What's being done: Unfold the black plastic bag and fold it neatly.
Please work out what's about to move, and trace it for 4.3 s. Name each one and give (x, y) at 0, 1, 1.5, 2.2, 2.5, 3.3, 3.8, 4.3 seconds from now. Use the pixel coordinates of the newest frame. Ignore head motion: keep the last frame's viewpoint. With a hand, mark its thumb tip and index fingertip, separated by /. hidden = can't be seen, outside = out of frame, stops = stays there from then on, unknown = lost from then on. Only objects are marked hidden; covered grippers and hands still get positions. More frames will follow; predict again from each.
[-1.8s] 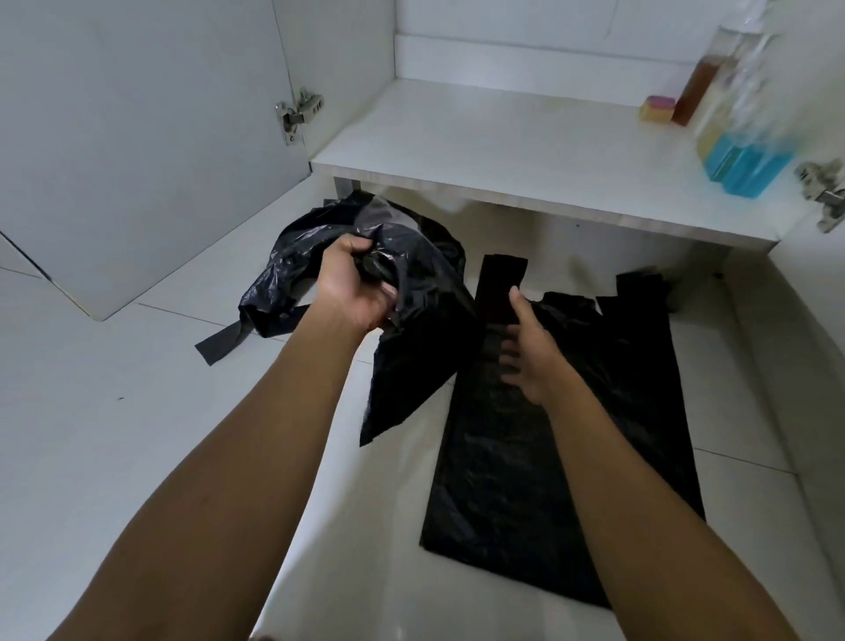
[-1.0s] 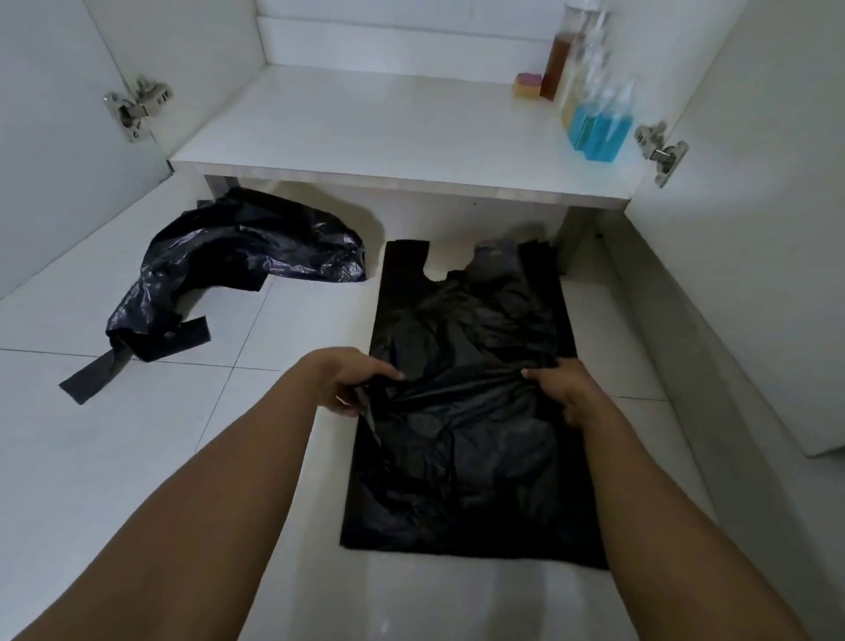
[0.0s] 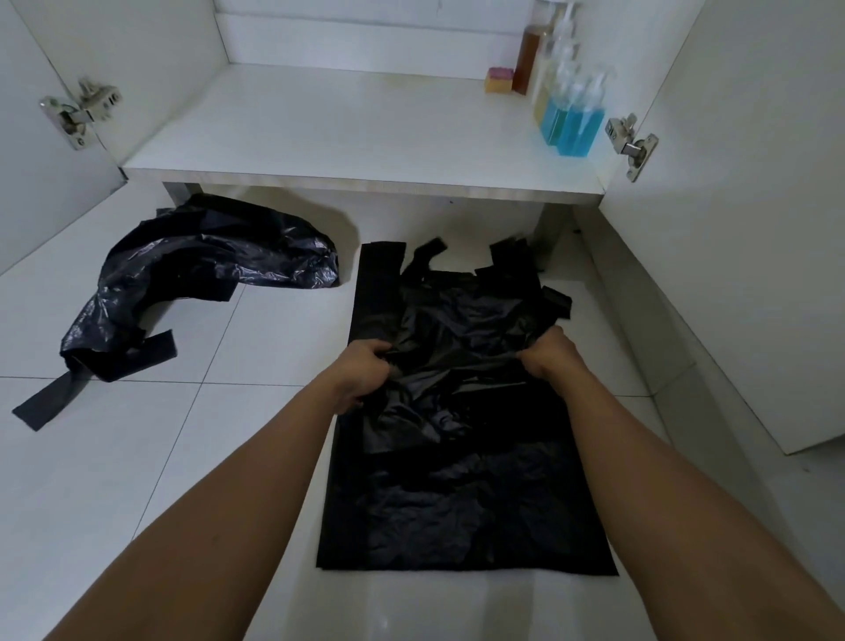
black plastic bag: (456, 357) (463, 404) (459, 408) (459, 412) (450, 405) (450, 410) (458, 402) (454, 388)
left hand: (401, 370)/(405, 352) (410, 422)/(386, 383) (387, 459)/(376, 414) (464, 552)/(448, 439) (464, 551)/(445, 438) (469, 494)/(449, 424) (476, 384)/(454, 352) (476, 386)/(452, 351)
right hand: (513, 352)/(541, 334) (536, 378)/(550, 385) (545, 448)/(562, 431) (569, 459)/(571, 421) (512, 429)/(515, 417) (548, 410)/(548, 402) (532, 304)/(529, 303) (526, 277)/(526, 279)

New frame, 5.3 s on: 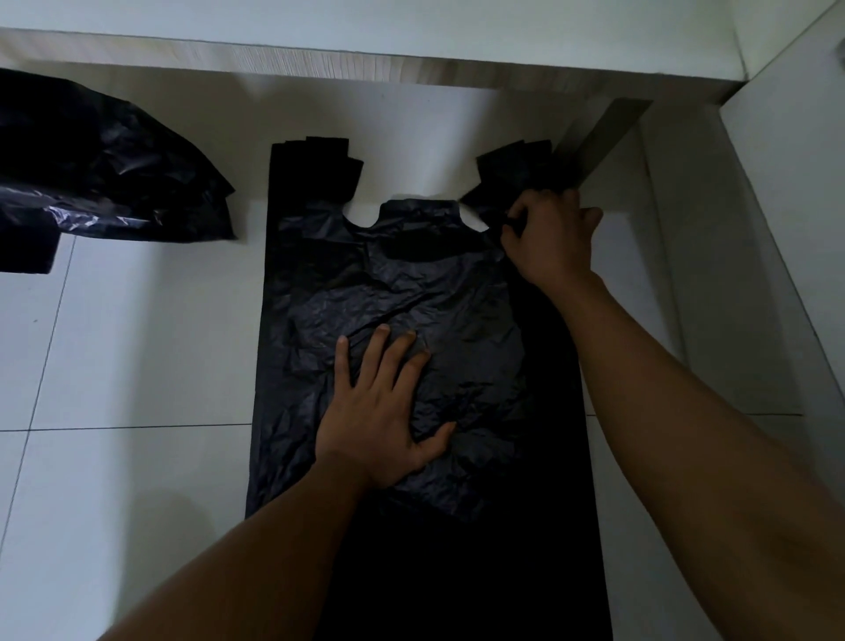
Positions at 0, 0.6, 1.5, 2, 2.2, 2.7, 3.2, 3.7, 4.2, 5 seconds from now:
left hand: (453, 419)/(421, 353) (453, 419)/(421, 355) (452, 420)/(422, 354) (454, 420)/(421, 355) (453, 418)/(422, 354) (452, 420)/(422, 354) (452, 426)/(422, 351) (400, 404)/(385, 337) (371, 568)/(348, 467) (376, 614)/(340, 497)
right hand: (510, 225)/(512, 220) (582, 213)/(597, 194) (549, 158)/(528, 163) (522, 227)/(511, 200) (525, 232)/(528, 227) (518, 220)/(514, 199) (490, 350)/(490, 343) (488, 464)/(499, 441) (498, 464)/(504, 439) (600, 484)/(611, 454)

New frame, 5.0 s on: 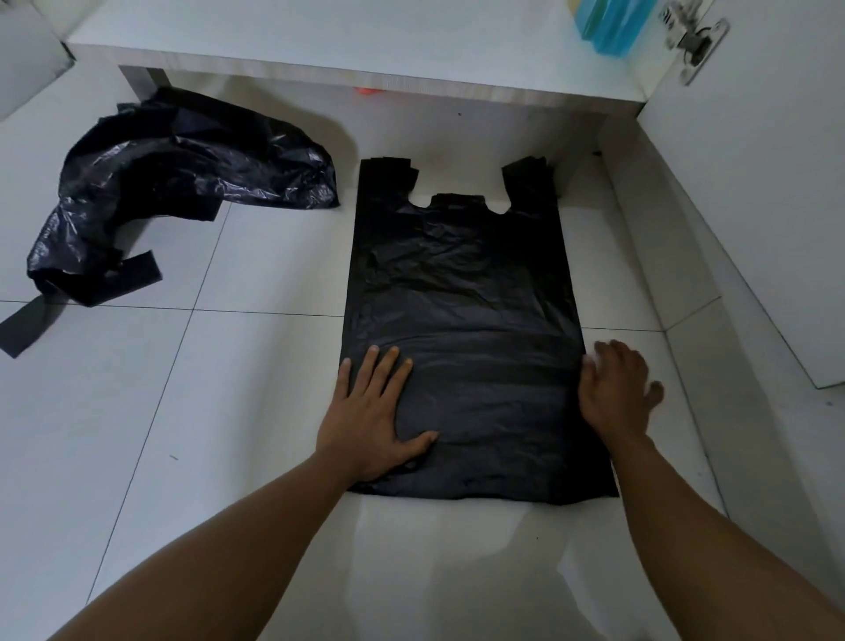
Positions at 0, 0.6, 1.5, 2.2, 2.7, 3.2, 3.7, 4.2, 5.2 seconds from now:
black plastic bag: (231, 152) (231, 152) (264, 151) (276, 111) (327, 119) (385, 272) (399, 298) (385, 290) (452, 219)
black plastic bag: (86, 218) (86, 218) (213, 194) (220, 107) (282, 13) (302, 51) (201, 195) (179, 316) (145, 305)
left hand: (435, 428)/(407, 359) (395, 334)/(396, 263) (105, 174)/(86, 172) outside outside outside (86, 95)/(26, 94) (249, 163)/(200, 175) (427, 167)/(430, 184)
right hand: (592, 361)/(600, 348) (462, 275)/(460, 269) (227, 180)/(226, 189) outside outside outside (348, 159)/(358, 190) (342, 223)/(347, 217) (526, 146)/(507, 150)

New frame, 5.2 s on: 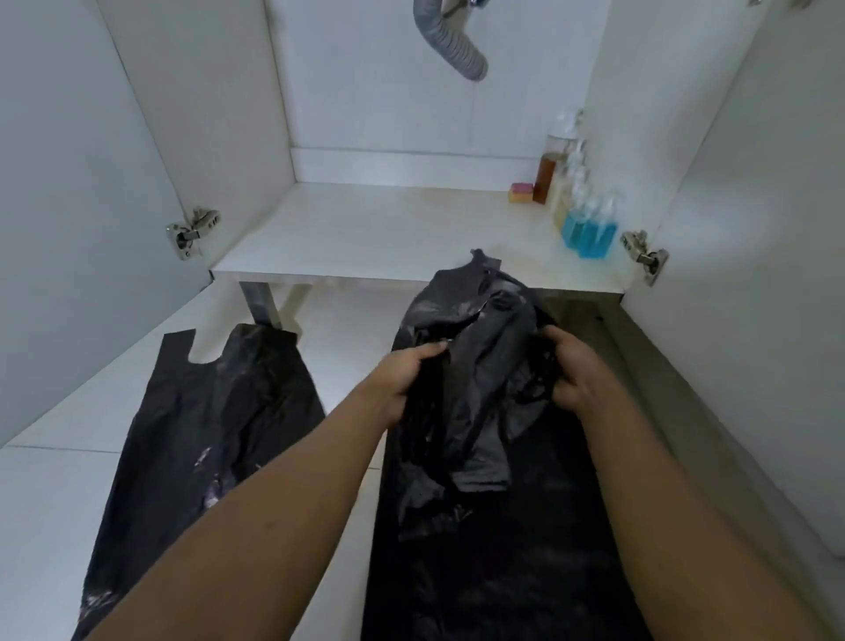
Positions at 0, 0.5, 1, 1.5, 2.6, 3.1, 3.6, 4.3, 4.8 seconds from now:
black plastic bag: (475, 377) (494, 457) (504, 466) (509, 434) (499, 502) (491, 495) (492, 490) (490, 490) (490, 477)
left hand: (453, 351)/(456, 360) (423, 389)/(424, 393) (405, 408)/(402, 394) (410, 371)/(401, 347) (408, 486)/(403, 456) (469, 533)/(448, 491) (488, 594)/(456, 497) (484, 478)/(451, 462) (477, 468)/(449, 429)
right hand: (528, 335)/(514, 337) (581, 429)/(590, 430) (594, 461)/(618, 470) (620, 407)/(610, 397) (607, 582)/(605, 549) (514, 533)/(527, 525) (538, 563)/(554, 545) (534, 442)/(536, 437) (427, 347)/(445, 362)

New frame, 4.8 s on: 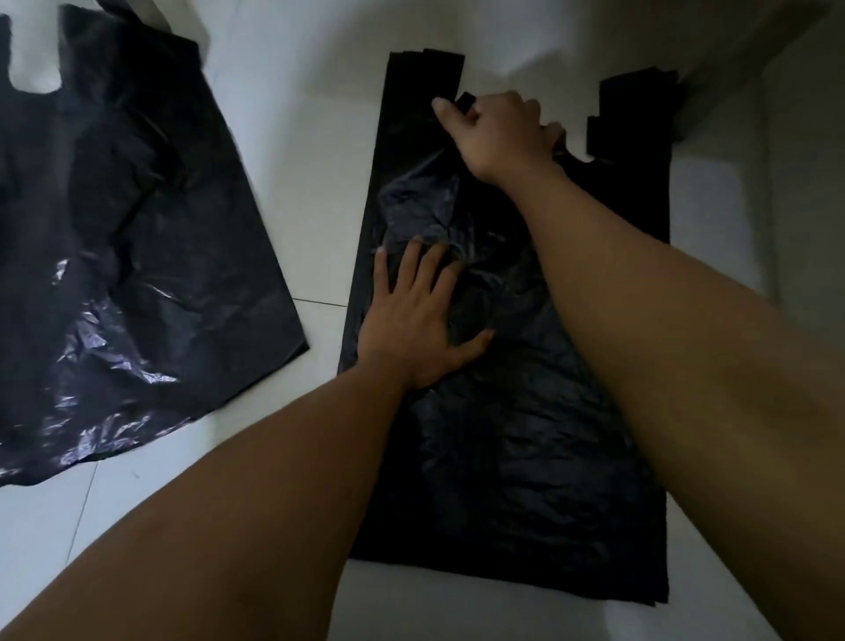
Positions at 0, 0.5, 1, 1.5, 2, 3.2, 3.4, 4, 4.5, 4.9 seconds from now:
right hand: (437, 103)/(467, 138) (472, 135)/(475, 121) (443, 27)/(432, 17) (406, 151)/(407, 152) (497, 193)/(499, 191) (648, 110)/(661, 108) (669, 114)/(678, 90) (681, 130)/(687, 84) (623, 148)/(644, 119) (560, 258)/(575, 244)

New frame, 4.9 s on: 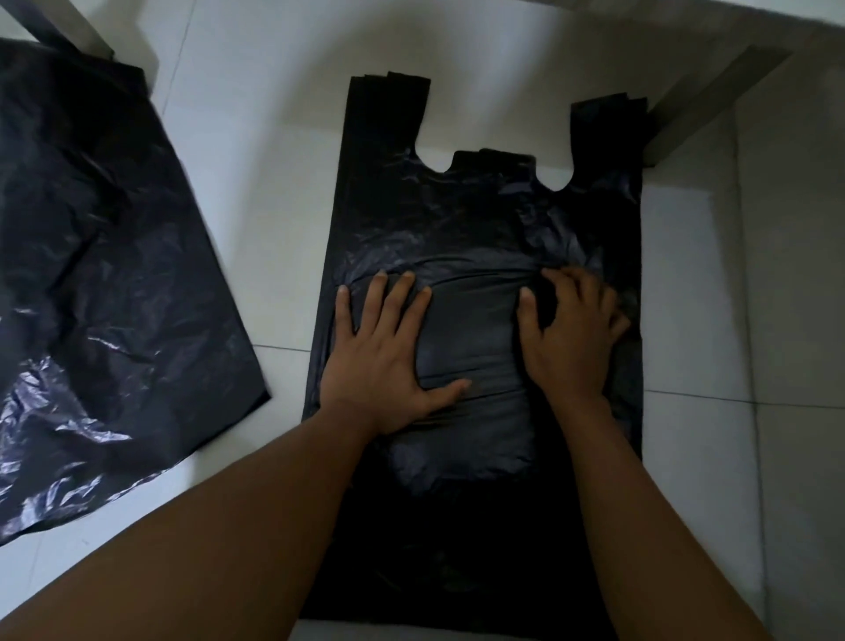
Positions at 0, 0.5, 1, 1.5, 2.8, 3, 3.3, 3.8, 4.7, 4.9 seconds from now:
black plastic bag: (475, 363) (475, 363) (475, 363) (467, 388) (403, 454) (403, 454) (403, 454) (403, 454) hidden hidden
black plastic bag: (86, 291) (86, 291) (86, 291) (86, 291) (86, 291) (86, 291) (100, 282) (124, 299) (426, 315) (427, 309)
stack of flat black plastic bags: (475, 363) (475, 363) (475, 363) (467, 387) (418, 428) stops
left hand: (468, 378)/(424, 290) (406, 335)/(386, 274) (409, 538)/(392, 450) (404, 542)/(392, 443) (269, 391)/(231, 396) (90, 380)/(61, 377) outside outside (291, 379)/(296, 367) (274, 378)/(286, 379)
right hand: (528, 294)/(544, 277) (515, 284)/(540, 271) (440, 460)/(452, 435) (624, 417)/(646, 402) (560, 407)/(593, 385) (390, 362)/(404, 337) (115, 423)/(150, 350) (90, 416)/(163, 354) (520, 425)/(544, 407) (536, 411)/(572, 387)

